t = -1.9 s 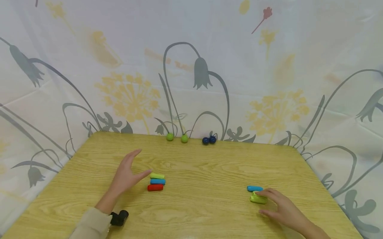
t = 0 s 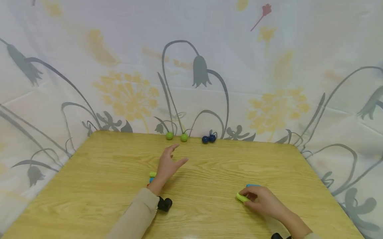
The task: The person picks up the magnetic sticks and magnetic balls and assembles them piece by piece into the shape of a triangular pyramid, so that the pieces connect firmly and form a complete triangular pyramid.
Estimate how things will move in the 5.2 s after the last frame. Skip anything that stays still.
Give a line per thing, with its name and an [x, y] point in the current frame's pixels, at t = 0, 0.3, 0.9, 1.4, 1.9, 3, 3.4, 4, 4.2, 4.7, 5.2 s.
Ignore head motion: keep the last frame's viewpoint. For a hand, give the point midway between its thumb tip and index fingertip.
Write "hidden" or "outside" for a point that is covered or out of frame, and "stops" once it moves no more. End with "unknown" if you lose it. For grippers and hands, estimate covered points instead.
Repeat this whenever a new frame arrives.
lime green magnetic stick: [243, 199] [239, 196] [232, 193] [232, 192] [232, 192] [231, 192] [226, 191] [216, 192] stops
dark blue magnetic ball: [205, 139] [205, 139] [205, 139] [205, 139] [206, 141] [207, 171] [205, 183] [205, 186] stops
left hand: [186, 150] [191, 147] [203, 139] [208, 140] [211, 142] [214, 174] [212, 183] [211, 187] [211, 187] [199, 179] [177, 178]
right hand: [242, 198] [238, 195] [232, 192] [231, 192] [232, 192] [230, 191] [225, 190] [216, 191] stops

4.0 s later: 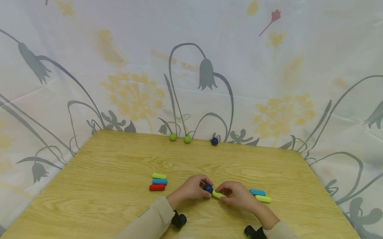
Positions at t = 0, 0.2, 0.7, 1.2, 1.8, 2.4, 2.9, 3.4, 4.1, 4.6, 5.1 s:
lime green magnetic stick: [218, 195] [219, 196] [218, 196] [218, 196] [218, 196] [218, 197] [217, 197] [214, 197] [210, 197] [208, 197] [204, 194]
dark blue magnetic ball: [208, 189] [208, 189] [208, 190] [208, 190] [208, 190] [208, 190] [207, 191] [203, 192] [198, 194] [196, 197] [193, 199]
red magnetic stick: [157, 188] [157, 188] [157, 188] [157, 188] [157, 188] [163, 192] [177, 196] [188, 199] [195, 208] [196, 213] [199, 215]
left hand: [214, 190] [214, 190] [202, 182] [180, 180] [163, 188] [166, 192] [180, 195] [191, 198] [198, 196] [199, 199] [198, 204]
right hand: [219, 195] [219, 195] [218, 196] [218, 195] [218, 196] [218, 196] [217, 196] [214, 196] [210, 197] [211, 190] [218, 172]

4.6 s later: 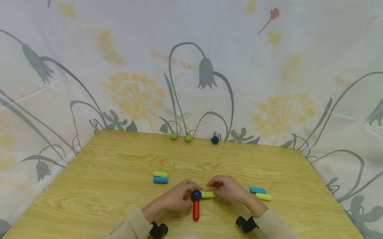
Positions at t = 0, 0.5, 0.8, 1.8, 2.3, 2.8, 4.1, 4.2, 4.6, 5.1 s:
dark blue magnetic ball: [215, 140] [215, 140] [215, 140] [215, 140] [215, 142] [219, 158] [217, 191] stops
right hand: [211, 188] [219, 170] [220, 162] [220, 144] [219, 144] [217, 160] [215, 192] [216, 192] [224, 194] [239, 197]

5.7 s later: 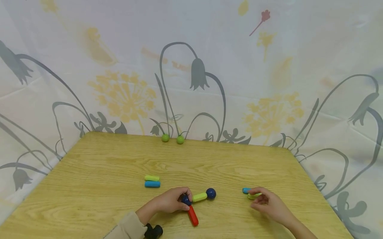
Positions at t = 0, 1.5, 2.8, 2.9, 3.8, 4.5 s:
lime green magnetic stick: [200, 197] [200, 197] [197, 197] [196, 199] [190, 205] [189, 205]
dark blue magnetic ball: [187, 200] [187, 200] [186, 204] [186, 206] [189, 221] [188, 220]
red magnetic stick: [193, 216] [193, 216] [198, 215] [199, 216] stops
dark blue magnetic ball: [211, 193] [211, 193] [207, 192] [205, 191] [192, 193] [191, 191]
lime green magnetic stick: [254, 197] [236, 205] [213, 205] [213, 204] [204, 198] [203, 197]
left hand: [192, 203] [192, 203] [196, 200] [196, 203] [192, 217] [192, 216]
right hand: [250, 197] [236, 204] [214, 204] [213, 202] [206, 174] [194, 155]

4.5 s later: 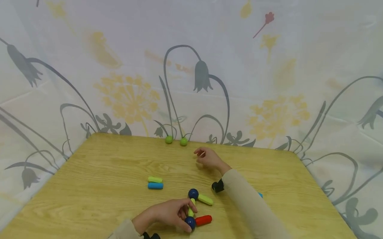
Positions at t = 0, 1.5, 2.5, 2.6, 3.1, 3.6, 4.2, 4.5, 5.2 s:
lime green magnetic stick: [191, 208] [191, 207] [190, 206] [190, 206] [190, 206] [190, 205] [190, 204] [191, 201] [192, 199]
dark blue magnetic ball: [190, 223] [189, 223] [187, 221] [187, 221] [187, 221] [188, 220] [188, 219] [187, 215] [186, 213]
red magnetic stick: [203, 220] [203, 221] [201, 220] [201, 219] [201, 219] [201, 218] [202, 216] [201, 214] [200, 213]
green magnetic ball: [184, 142] [185, 159] [216, 198] [219, 202] [216, 205] [214, 204] [214, 209] stops
left hand: [194, 219] [193, 219] [192, 216] [193, 217] [193, 217] [193, 216] [193, 214] [192, 213] [192, 209]
right hand: [197, 157] [191, 160] [216, 199] [218, 203] [209, 203] [207, 202] [211, 199] [212, 201] [214, 203]

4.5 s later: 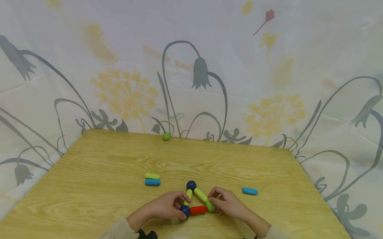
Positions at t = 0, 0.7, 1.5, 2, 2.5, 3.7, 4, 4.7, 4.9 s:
lime green magnetic stick: [189, 198] [189, 196] [192, 193] [193, 194] [194, 195] [197, 194] stops
dark blue magnetic ball: [184, 211] [184, 209] [184, 205] [184, 204] [184, 204] [185, 199] stops
dark blue magnetic ball: [191, 185] [194, 185] [198, 184] [201, 186] [202, 186] [208, 190] stops
lime green magnetic stick: [201, 195] [202, 195] [204, 195] [206, 198] [206, 198] [208, 203] stops
green magnetic ball: [211, 206] [211, 208] [211, 209] [211, 213] [211, 213] [208, 219] stops
light blue magnetic stick: [250, 191] [250, 191] [250, 191] [250, 191] [250, 192] [212, 182] stops
left hand: [190, 209] [189, 206] [189, 203] [189, 203] [189, 203] [190, 198] [183, 189] [158, 182] [157, 183]
right hand: [209, 198] [211, 199] [219, 195] [240, 190] [249, 192] [212, 183] stops

